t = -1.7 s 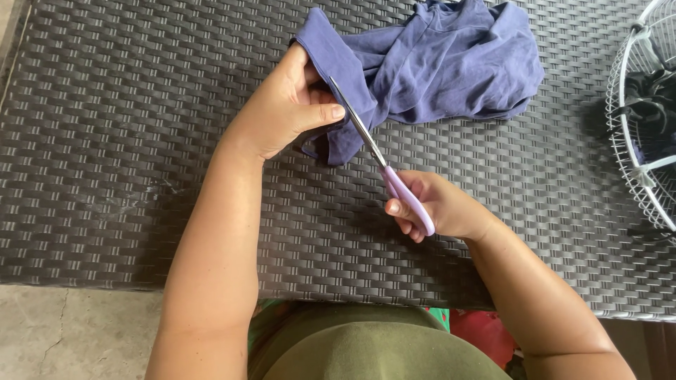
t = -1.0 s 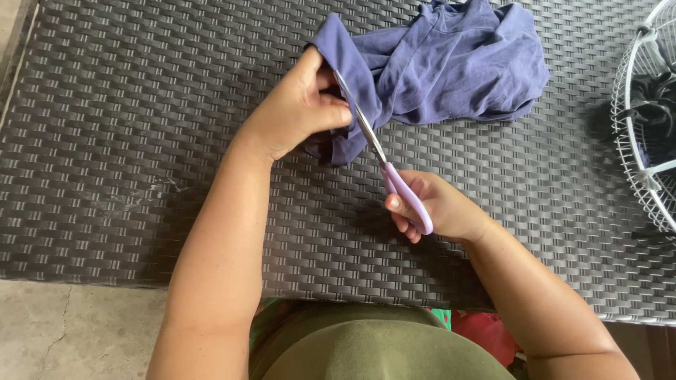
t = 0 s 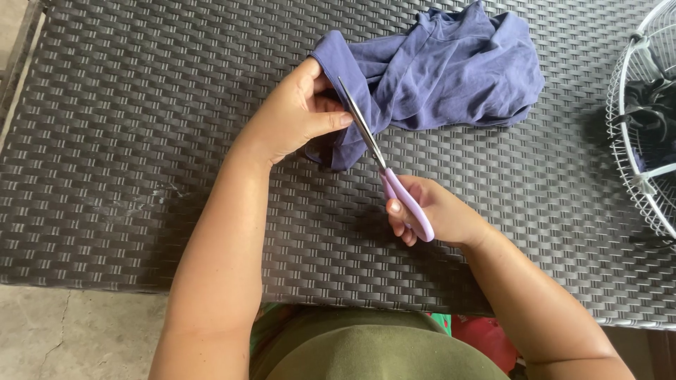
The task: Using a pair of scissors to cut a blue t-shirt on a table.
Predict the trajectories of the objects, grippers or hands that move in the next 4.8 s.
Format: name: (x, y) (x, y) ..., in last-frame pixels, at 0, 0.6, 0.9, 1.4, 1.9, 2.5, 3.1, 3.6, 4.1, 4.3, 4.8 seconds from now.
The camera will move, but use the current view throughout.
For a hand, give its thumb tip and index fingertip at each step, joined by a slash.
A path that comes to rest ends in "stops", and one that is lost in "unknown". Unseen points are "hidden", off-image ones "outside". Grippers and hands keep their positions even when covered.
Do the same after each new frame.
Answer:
left hand: (351, 117)/(351, 69) (358, 128)/(361, 73) (361, 134)/(364, 69) (337, 92)/(345, 69) (350, 113)/(355, 87) (361, 127)/(369, 83) (329, 70)/(339, 63) (339, 103)/(343, 63) (340, 104)/(345, 58) (351, 120)/(357, 65) (365, 127)/(364, 59)

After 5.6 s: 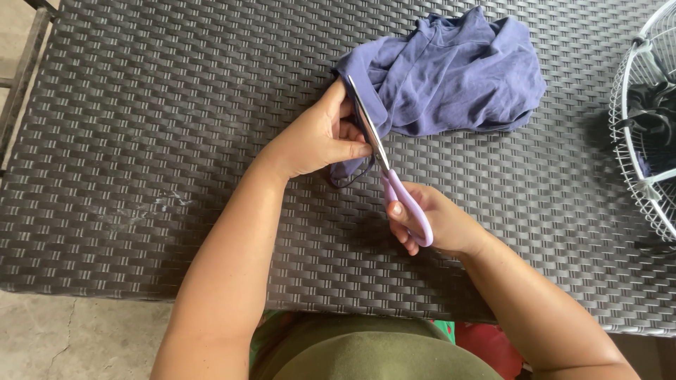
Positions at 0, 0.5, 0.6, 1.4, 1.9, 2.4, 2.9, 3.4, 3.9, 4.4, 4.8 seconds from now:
scissors with lilac handles: (387, 171) (380, 176) (382, 172) (386, 175) (383, 175) (387, 170) (387, 170) (384, 172) (386, 168) (381, 181) (398, 158)
left hand: (372, 148)/(376, 77) (327, 75)/(309, 9) (329, 82)/(308, 12) (354, 118)/(326, 20) (362, 133)/(337, 30) (373, 146)/(348, 43) (372, 150)/(348, 42) (373, 149)/(344, 41) (376, 159)/(351, 50) (355, 102)/(371, 81) (393, 5)/outside
right hand: (390, 204)/(393, 213) (380, 212)/(393, 216) (381, 209)/(393, 212) (386, 209)/(384, 207) (387, 211)/(388, 216) (389, 206)/(389, 213) (399, 208)/(384, 210) (384, 209)/(386, 218) (387, 203)/(387, 213) (380, 221)/(386, 217) (391, 201)/(396, 202)

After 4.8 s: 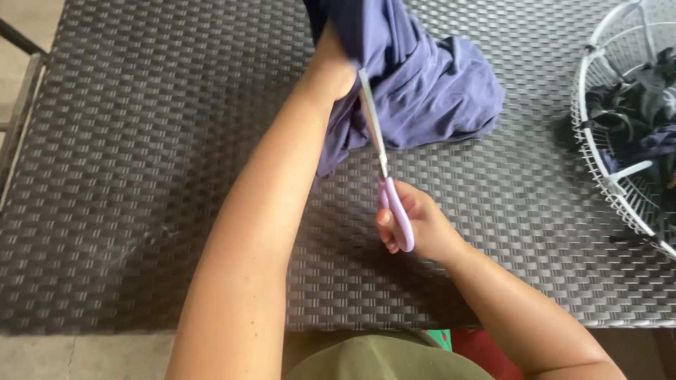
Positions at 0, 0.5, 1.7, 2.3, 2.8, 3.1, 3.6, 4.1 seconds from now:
scissors with lilac handles: (383, 169) (375, 173) (371, 198) (369, 198) (367, 188) (369, 192) stops
blue t-shirt: (412, 87) (395, 79) (383, 85) (379, 85) (378, 86) stops
left hand: (373, 24)/outside (316, 30)/(326, 39) (315, 146)/(320, 110) (329, 160)/(334, 122) (315, 130)/(319, 107) (323, 144)/(323, 114) (335, 162)/(334, 124) (325, 148)/(329, 119)
right hand: (378, 211)/(384, 211) (373, 213)/(384, 216) (378, 232)/(385, 231) (376, 232)/(382, 232) (372, 226)/(387, 223) (373, 226)/(388, 225) (381, 229)/(384, 226) (375, 230)/(385, 229)

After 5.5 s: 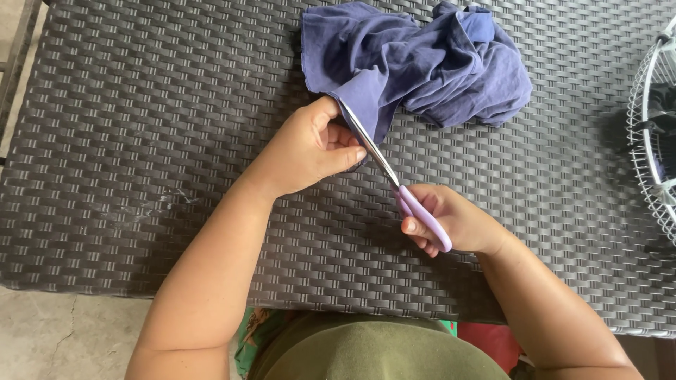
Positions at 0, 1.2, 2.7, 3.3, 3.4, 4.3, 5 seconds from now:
left hand: (362, 153)/(368, 123) (360, 135)/(366, 94) (353, 125)/(344, 48) (375, 142)/(357, 57) (378, 145)/(359, 60) (362, 131)/(338, 52) (378, 142)/(351, 57)
right hand: (401, 222)/(411, 222) (396, 214)/(401, 215) (390, 220)/(398, 223) (402, 209)/(400, 212) (403, 209)/(398, 210) (387, 221)/(396, 221) (404, 206)/(401, 212)

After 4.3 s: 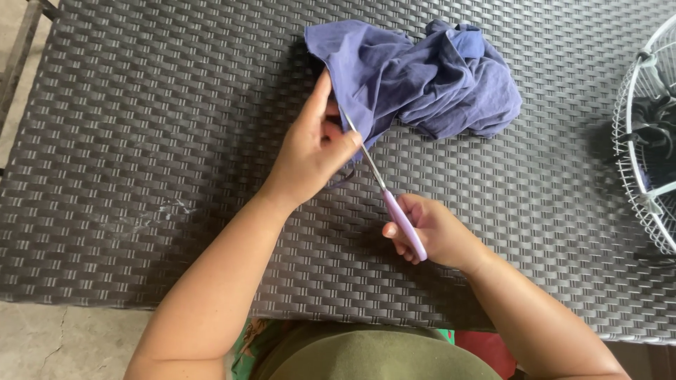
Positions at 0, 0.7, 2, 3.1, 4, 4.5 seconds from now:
scissors with lilac handles: (383, 189) (395, 181) (386, 191) (390, 192) (386, 189) (383, 190)
left hand: (358, 138)/(334, 63) (373, 149)/(346, 68) (317, 92)/(334, 97) (356, 147)/(361, 100) (345, 124)/(341, 62) (341, 119)/(334, 54)
right hand: (383, 227)/(392, 227) (400, 212)/(397, 218) (388, 227)/(403, 227) (391, 227)/(400, 231) (388, 224)/(395, 227) (382, 225)/(397, 229)

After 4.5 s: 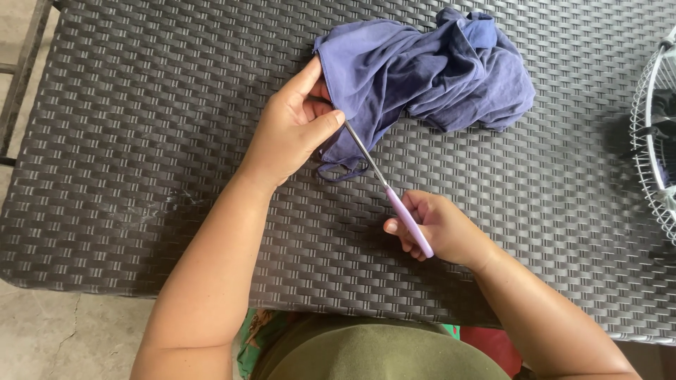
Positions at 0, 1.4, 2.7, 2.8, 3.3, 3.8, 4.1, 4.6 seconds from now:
left hand: (344, 115)/(338, 50) (363, 148)/(361, 78) (366, 146)/(361, 72) (368, 152)/(365, 78) (364, 154)/(362, 74) (375, 166)/(372, 83) (377, 171)/(377, 88) (331, 98)/(324, 57)
right hand: (386, 222)/(401, 226) (397, 219)/(395, 226) (400, 226)/(397, 226) (403, 227)/(398, 225) (397, 229)/(395, 227) (394, 222)/(394, 226) (393, 220)/(396, 225) (388, 219)/(401, 221)

